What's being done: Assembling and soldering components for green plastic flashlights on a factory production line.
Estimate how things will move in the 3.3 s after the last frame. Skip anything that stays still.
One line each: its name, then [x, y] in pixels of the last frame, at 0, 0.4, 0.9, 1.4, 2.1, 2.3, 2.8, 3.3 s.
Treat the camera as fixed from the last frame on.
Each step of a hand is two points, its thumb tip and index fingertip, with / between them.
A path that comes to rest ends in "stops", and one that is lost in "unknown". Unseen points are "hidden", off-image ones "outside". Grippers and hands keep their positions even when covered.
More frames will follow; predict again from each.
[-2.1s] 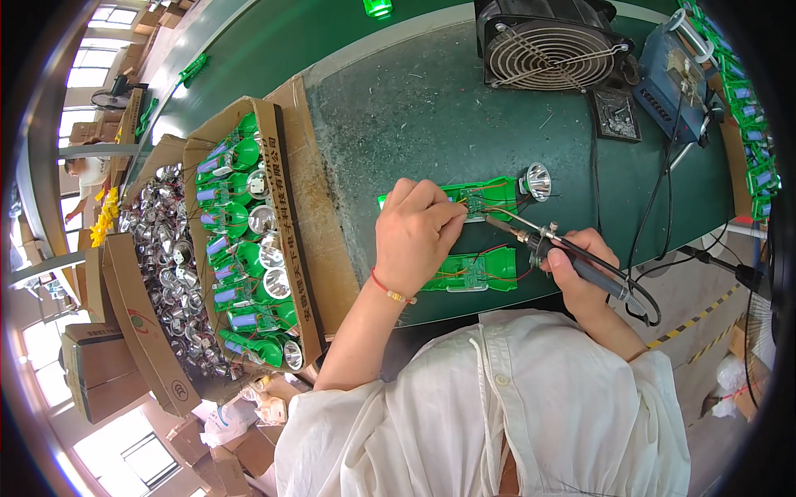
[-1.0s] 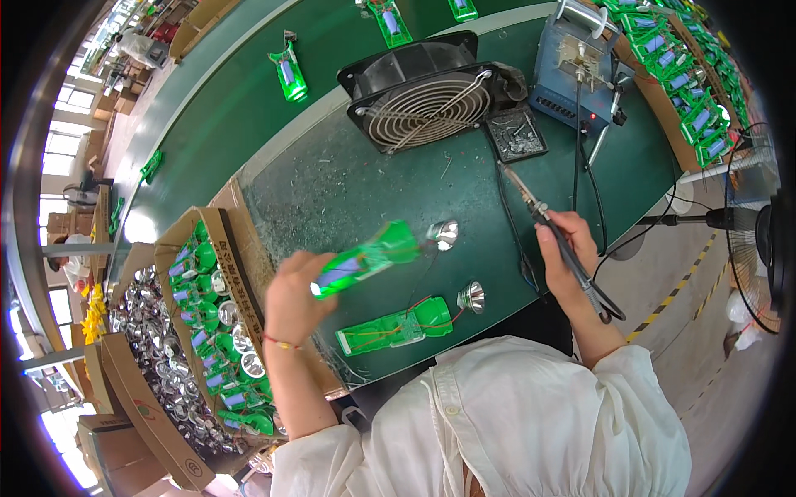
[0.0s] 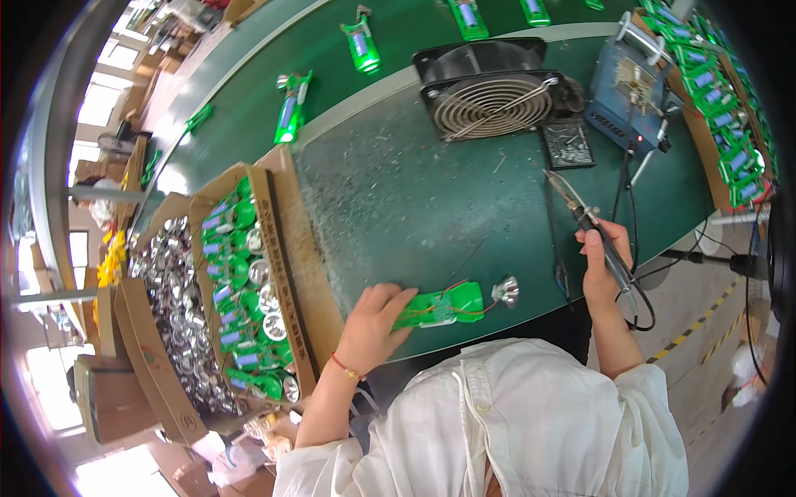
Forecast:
soldering iron: [599, 240] [598, 261] [594, 247] [590, 241] [598, 228] [598, 222] [597, 230] [592, 254]
green flashlight shell without battery: [432, 308] [419, 245] [421, 254] [421, 254] [421, 254] [421, 254] [421, 254] [430, 286]
green flashlight shell with battery: hidden hidden hidden hidden [204, 228] [260, 196] [384, 214] [384, 214]
green flashlight shell with battery: hidden hidden [219, 216] [219, 216] [192, 204] [252, 160] [369, 166] [376, 164]
left hand: [408, 320]/[414, 279] [402, 276]/[384, 238] [380, 316]/[361, 275] [238, 232]/[239, 217] [204, 215]/[202, 204] [265, 188]/[268, 172] [391, 184]/[393, 167] [425, 299]/[417, 261]
right hand: [595, 230]/[596, 217] [589, 251]/[593, 237] [589, 241]/[590, 229] [586, 234]/[585, 223] [595, 226]/[594, 215] [596, 220]/[594, 211] [593, 227]/[596, 215] [586, 252]/[589, 239]

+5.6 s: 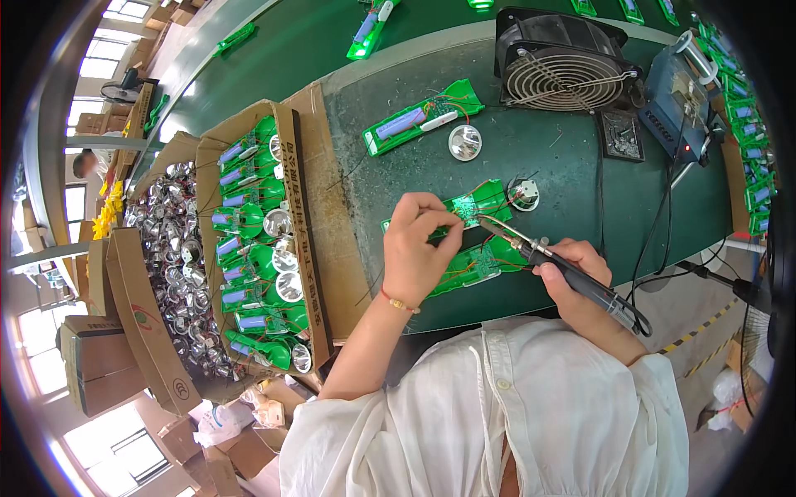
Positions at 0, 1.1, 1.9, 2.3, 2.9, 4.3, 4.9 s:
soldering iron: [566, 270] [568, 263] [572, 268] [569, 262] [569, 257] [613, 235] [627, 252]
green flashlight shell with battery: [454, 210] [454, 211] [446, 216] [456, 210] [452, 211] [450, 219] [303, 47]
left hand: [460, 228]/[459, 223] [454, 220]/[452, 218] [428, 250]/[433, 235] [453, 223]/[452, 219] [455, 229]/[454, 225] [402, 244]/[412, 204] [319, 74]/[302, 64]
right hand: [542, 266]/[548, 249] [551, 260]/[557, 249] [552, 263]/[559, 257] [551, 256]/[558, 249] [547, 247]/[554, 243] [605, 224]/[607, 221] [625, 238]/[627, 240]

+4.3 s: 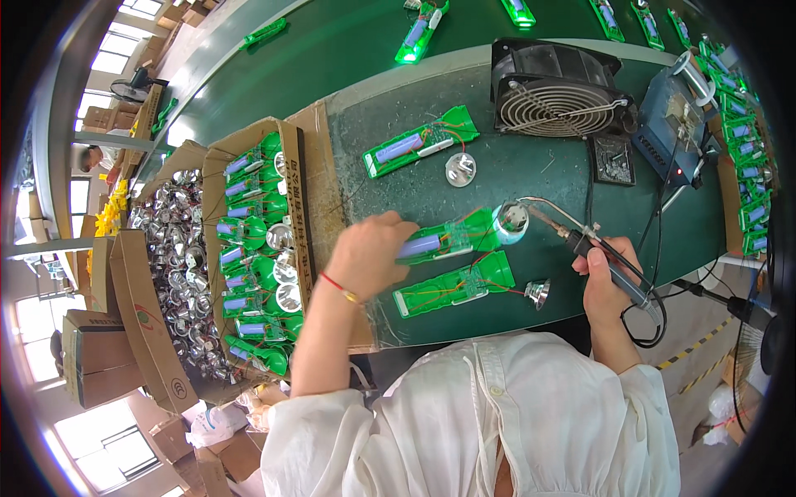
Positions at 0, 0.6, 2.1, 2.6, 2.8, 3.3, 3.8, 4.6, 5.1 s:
soldering iron: [599, 257] [615, 274] [561, 267] [552, 264] [551, 264] [561, 266] [573, 273] [566, 268] [564, 267]
green flashlight shell with battery: [442, 241] [311, 64] [366, 45] stops
green flashlight shell with battery: [420, 142] [420, 142] [454, 213] [451, 215] [450, 215] [449, 214] [440, 218] [454, 213] [453, 216]
left hand: [398, 260]/[408, 223] [325, 90]/[310, 79] [455, 222]/[454, 214] [448, 221]/[449, 217] [448, 220]/[448, 219] [448, 219]/[448, 218] [430, 268]/[423, 264] [453, 228]/[454, 224] [456, 230]/[457, 231]
right hand: [592, 247]/[594, 244] [613, 261]/[615, 262] [536, 260]/[546, 252] [527, 250]/[536, 247] [526, 252]/[535, 249] [541, 255]/[549, 248] [561, 261]/[565, 253] [547, 257]/[554, 253] [544, 255]/[551, 253]

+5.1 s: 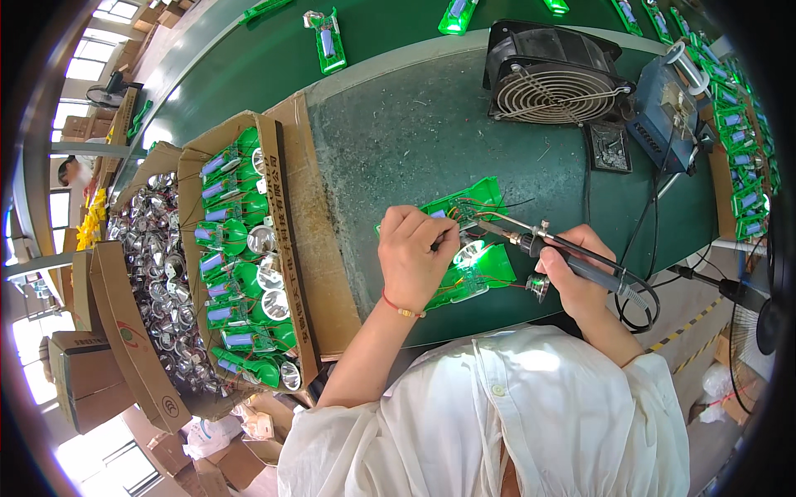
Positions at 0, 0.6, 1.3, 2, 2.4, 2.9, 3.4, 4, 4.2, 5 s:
soldering iron: [565, 258] [562, 261] [635, 246] [610, 257] [602, 258] [608, 258] [612, 250] [603, 286] [599, 263] [612, 259]
green flashlight shell without battery: [459, 280] [459, 280] [459, 280] [459, 280] [459, 280] [459, 280] [456, 227] [455, 277] stops
green flashlight shell with battery: [445, 209] [446, 211] [456, 208] [448, 209] [264, 38] [308, 43] stops
left hand: [448, 224]/[450, 225] [450, 229]/[450, 230] [438, 227]/[442, 227] [390, 242]/[403, 195] [273, 74]/[253, 53] [382, 128]/[373, 108] [415, 252]/[435, 204] [402, 304]/[398, 300] [292, 296]/[282, 289] [228, 161]/[229, 153]
right hand: [543, 247]/[551, 244] [537, 248]/[546, 246] [625, 224]/[634, 217] [596, 243]/[605, 237] [588, 245]/[599, 238] [597, 249]/[605, 243] [602, 240]/[608, 235] [587, 274]/[592, 258] [588, 263]/[594, 250] [605, 252]/[609, 239]

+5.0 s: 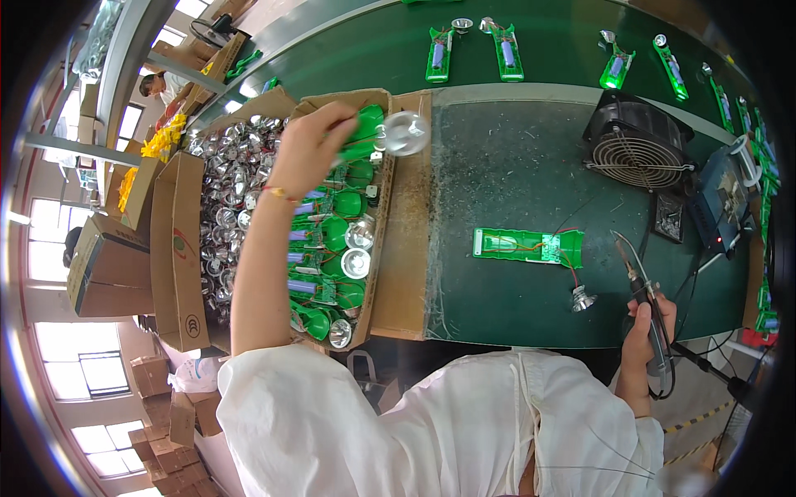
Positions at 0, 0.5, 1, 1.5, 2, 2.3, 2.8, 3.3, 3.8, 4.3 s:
soldering iron: [648, 311] [664, 318] [651, 314] [614, 299] [601, 279] [599, 276] [619, 284] [673, 299] [607, 284] [603, 277]
green flashlight shell with battery: [348, 128] [533, 205] [524, 204] stops
left hand: [357, 123]/[357, 117] [537, 222]/[534, 192] [511, 262]/[517, 227] [528, 214]/[527, 208] [517, 211]/[518, 207] [517, 213]/[518, 208] [518, 211]/[520, 206] [446, 193]/[446, 184] [520, 213]/[524, 206] [517, 215]/[521, 208]
right hand: [644, 303]/[649, 293] [660, 308]/[665, 302] [644, 305]/[651, 298] [598, 289]/[608, 280] [583, 261]/[590, 259] [581, 258]/[587, 256] [606, 267]/[613, 264] [665, 291]/[675, 282] [590, 271]/[598, 268] [585, 262]/[591, 261]

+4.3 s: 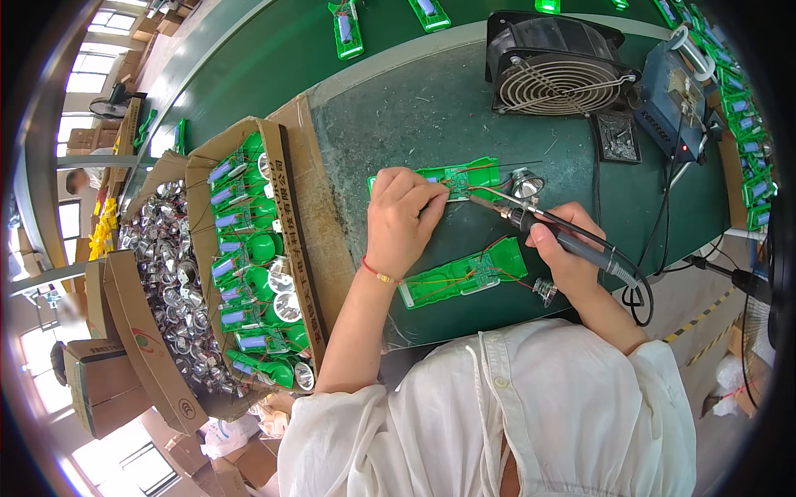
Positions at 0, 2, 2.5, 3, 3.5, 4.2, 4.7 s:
soldering iron: [560, 236] [621, 227] [620, 223] [621, 208] [620, 210] [622, 205] [625, 215]
green flashlight shell without battery: [464, 275] [464, 275] [464, 275] [457, 246] [451, 251] stops
green flashlight shell with battery: [438, 183] [305, 44] [321, 41] stops
green flashlight shell with battery: hidden hidden hidden hidden hidden [326, 159] [389, 161]
green flashlight shell with battery: hidden hidden hidden hidden hidden [332, 212] [371, 203]
left hand: [441, 194]/[442, 187] [311, 75]/[289, 70] [404, 206]/[399, 156] [415, 260]/[423, 222] [262, 265]/[261, 248] [374, 157]/[373, 155] [419, 185]/[416, 165]
right hand: [534, 225]/[541, 220] [614, 222]/[614, 214] [614, 216]/[614, 208] [615, 197]/[610, 189] [614, 202]/[610, 191] [621, 202]/[616, 194] [625, 209]/[619, 199]

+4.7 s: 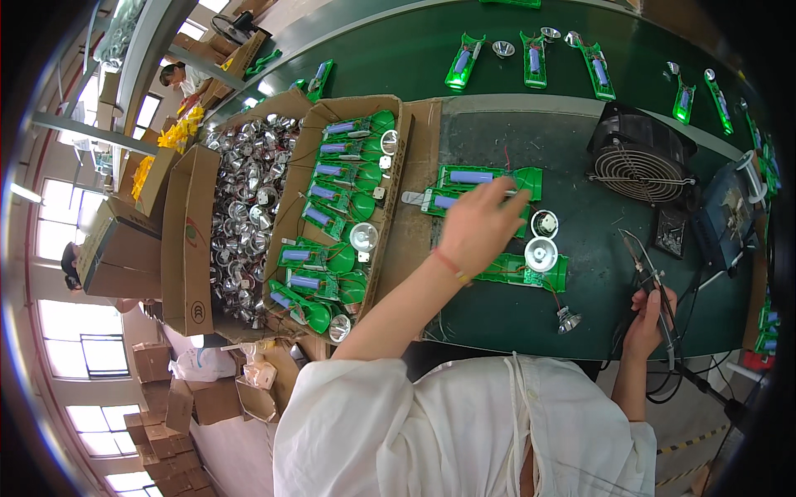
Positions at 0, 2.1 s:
green flashlight shell with battery: [466, 206] [513, 233]
left hand: [508, 208]/[513, 191] [458, 220]/[459, 218]

